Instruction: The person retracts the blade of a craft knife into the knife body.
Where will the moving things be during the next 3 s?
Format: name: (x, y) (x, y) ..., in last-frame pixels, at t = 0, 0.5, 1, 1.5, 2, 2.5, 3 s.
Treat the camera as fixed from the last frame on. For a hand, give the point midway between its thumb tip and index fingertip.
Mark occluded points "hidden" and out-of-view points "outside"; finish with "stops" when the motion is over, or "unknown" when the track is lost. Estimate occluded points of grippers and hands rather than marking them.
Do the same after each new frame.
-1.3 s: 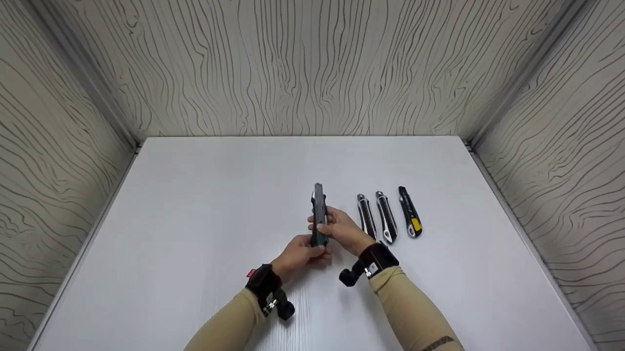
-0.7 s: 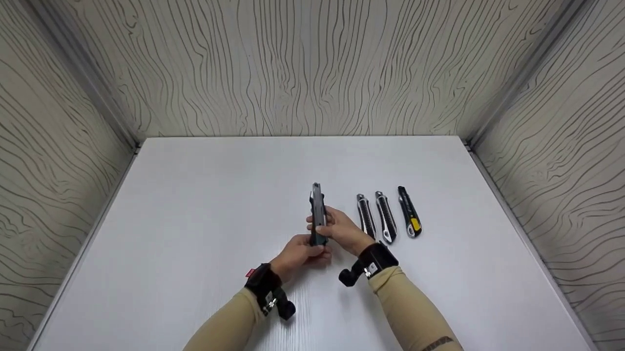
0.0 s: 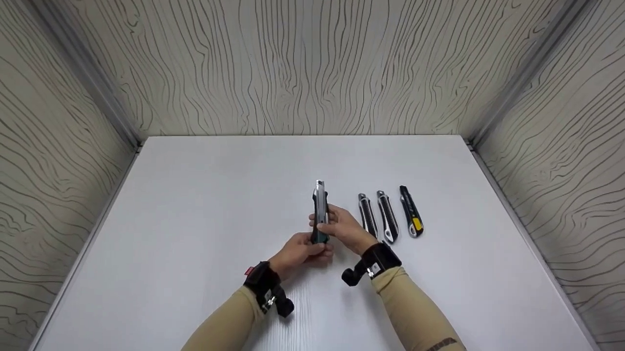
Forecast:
silver craft knife with black and teal grip: (320, 212) (322, 211) (329, 213) (344, 217) stops
left hand: (335, 254) (333, 250) (337, 252) (353, 256) (351, 258) (337, 254) (333, 253)
right hand: (325, 227) (327, 223) (333, 224) (351, 229) (354, 233) stops

